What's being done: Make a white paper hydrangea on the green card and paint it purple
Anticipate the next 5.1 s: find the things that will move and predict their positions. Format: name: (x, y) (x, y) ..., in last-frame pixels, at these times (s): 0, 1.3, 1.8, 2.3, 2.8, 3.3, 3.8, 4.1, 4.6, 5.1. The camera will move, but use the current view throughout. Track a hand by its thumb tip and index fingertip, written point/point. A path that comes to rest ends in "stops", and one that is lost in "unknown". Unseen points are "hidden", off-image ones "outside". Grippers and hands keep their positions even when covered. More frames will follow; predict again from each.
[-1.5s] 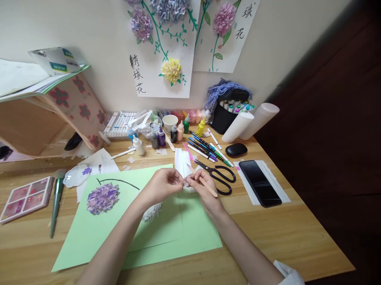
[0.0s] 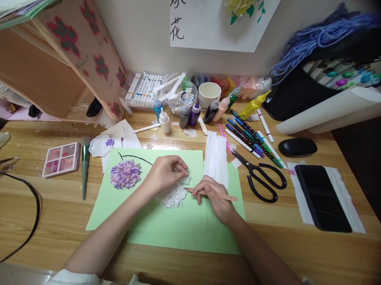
wooden craft stick: (212, 194) (210, 190) (205, 189) (207, 189) (208, 189) (224, 197) (221, 195) (241, 187) (235, 191) (221, 186)
green card with paper hydrangeas: (150, 190) (150, 190) (150, 190) (150, 190) (150, 190) (152, 197) (157, 193) (176, 188) (169, 184) (168, 184)
thin blue paintbrush: hidden hidden hidden hidden hidden hidden hidden (113, 165) (113, 165) (105, 170)
left hand: (189, 174)/(186, 171) (171, 170)/(172, 175) (148, 186)/(138, 202) (148, 186)/(140, 202) (150, 187)/(141, 201) (95, 194)/(103, 197) (104, 199)/(108, 190) (124, 196)/(128, 188) (115, 185)/(119, 179) (116, 174)/(115, 174)
right hand: (204, 184)/(192, 196) (202, 179)/(194, 193) (197, 176)/(194, 192) (202, 173)/(197, 189) (202, 173)/(197, 189) (213, 178)/(208, 189) (211, 177)/(208, 186) (230, 170)/(225, 175) (226, 175)/(219, 180) (238, 173)/(224, 164)

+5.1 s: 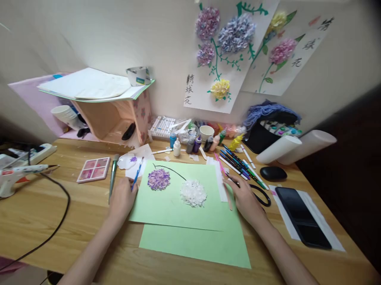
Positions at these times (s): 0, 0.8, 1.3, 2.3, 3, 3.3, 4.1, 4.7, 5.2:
thin blue paintbrush: (136, 175) (130, 176) (179, 156) (183, 163) (185, 162) (183, 163) (136, 175) (128, 180) (128, 180)
thin blue paintbrush: (138, 173) (136, 179) (130, 180) stops
green makeup brush: (113, 177) (113, 177) (113, 177) (113, 177) (113, 177) (113, 177) (111, 169) (114, 173) (110, 170)
left hand: (137, 183)/(135, 184) (133, 182)/(134, 186) (134, 176)/(132, 178) (151, 189)/(156, 175) (145, 186)/(153, 177) (126, 171)/(141, 168) (111, 167)/(121, 167) (114, 177)/(115, 174) (110, 174)/(109, 171)
right hand: (233, 189)/(222, 181) (141, 170)/(141, 177) (170, 150)/(165, 151) (178, 159)/(176, 164) (180, 157)/(180, 162) (180, 159)/(179, 164) (143, 172)/(137, 174) (141, 162)/(142, 164) (187, 154)/(192, 161)

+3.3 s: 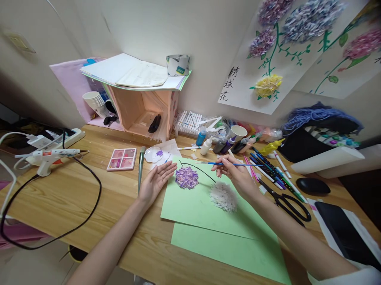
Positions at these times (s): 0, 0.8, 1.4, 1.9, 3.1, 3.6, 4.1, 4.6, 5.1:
thin blue paintbrush: (229, 164) (165, 168) (155, 173) stops
green makeup brush: (141, 169) (140, 160) (140, 164) (137, 161) (135, 167) stops
peach paint bottle: (248, 145) (248, 145) (248, 145) (248, 145) (248, 145) (247, 144) (264, 155) (250, 193) (260, 192)
left hand: (158, 164)/(172, 162) (144, 158)/(149, 159) (142, 168)/(142, 165) (138, 164)/(136, 161) unknown
right hand: (222, 158)/(218, 164) (170, 167)/(164, 168) (170, 156)/(169, 159) (222, 154)/(226, 161) (269, 157)/(268, 162) (249, 147)/(250, 142) (258, 155)/(262, 155) (252, 197)/(227, 184) (260, 190)/(236, 184)

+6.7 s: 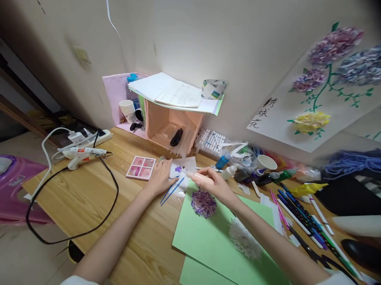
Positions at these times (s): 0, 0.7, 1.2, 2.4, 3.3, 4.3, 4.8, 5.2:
white flower-shaped paint palette: (175, 170) (174, 177) (193, 207) (221, 239) stops
peach paint bottle: (201, 180) (187, 164) (211, 191) (264, 263) (262, 261) stops
left hand: (178, 177)/(174, 160) (179, 185)/(172, 166) (198, 226)/(194, 189) (226, 262)/(222, 222) (226, 260)/(223, 223) stops
right hand: (196, 181)/(198, 175) (186, 165)/(191, 164) (208, 191)/(222, 192) (248, 250)/(262, 256) (246, 248)/(262, 255) (244, 255)/(258, 253) (246, 250)/(261, 257) (246, 250)/(260, 257)

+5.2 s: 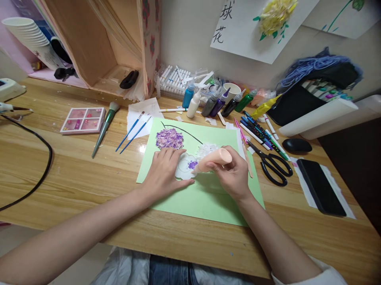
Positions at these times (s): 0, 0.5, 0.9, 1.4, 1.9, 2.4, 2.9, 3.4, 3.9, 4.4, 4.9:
white flower-shaped paint palette: (186, 167) (187, 167) (187, 167) (187, 167) (187, 167) (187, 167) (186, 167) (136, 153) (151, 156) (199, 156) (190, 147)
peach paint bottle: (213, 160) (213, 160) (213, 161) (215, 162) (216, 161) (219, 160) (226, 160) (173, 117) (179, 111) (203, 106) (206, 106)
left hand: (192, 180)/(186, 153) (192, 179)/(187, 153) (192, 179)/(186, 153) (191, 179)/(186, 154) (191, 180)/(186, 153) (191, 179)/(185, 153) (191, 176)/(185, 150) (145, 161)/(130, 137) (155, 165)/(148, 139) (199, 161)/(201, 139) (192, 153)/(186, 127)
right hand: (204, 160)/(217, 163) (204, 164)/(216, 160) (204, 161)/(220, 164) (206, 166)/(218, 161) (206, 162)/(220, 162) (209, 161)/(220, 159) (218, 163)/(224, 155) (178, 114)/(168, 119) (178, 119)/(174, 108) (197, 111)/(201, 104) (200, 96)/(206, 90)

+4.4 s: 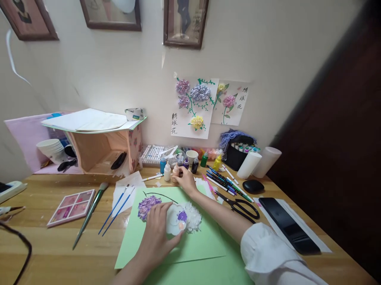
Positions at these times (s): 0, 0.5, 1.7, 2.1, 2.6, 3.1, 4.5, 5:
white flower-shaped paint palette: (176, 219) (166, 213) (171, 223) (176, 228) (179, 233) stops
white paint bottle: (167, 173) (167, 173) (207, 214) (209, 209) (205, 220) stops
left hand: (177, 225)/(174, 204) (169, 218)/(161, 197) (177, 229)/(166, 204) (182, 235)/(173, 210) (183, 241)/(178, 215) (184, 243)/(179, 216) stops
right hand: (173, 176)/(175, 171) (170, 169)/(174, 163) (202, 225)/(201, 211) (208, 215)/(207, 202) (204, 225)/(204, 213) (202, 225)/(206, 214) (201, 224)/(209, 218) (203, 228)/(207, 217)

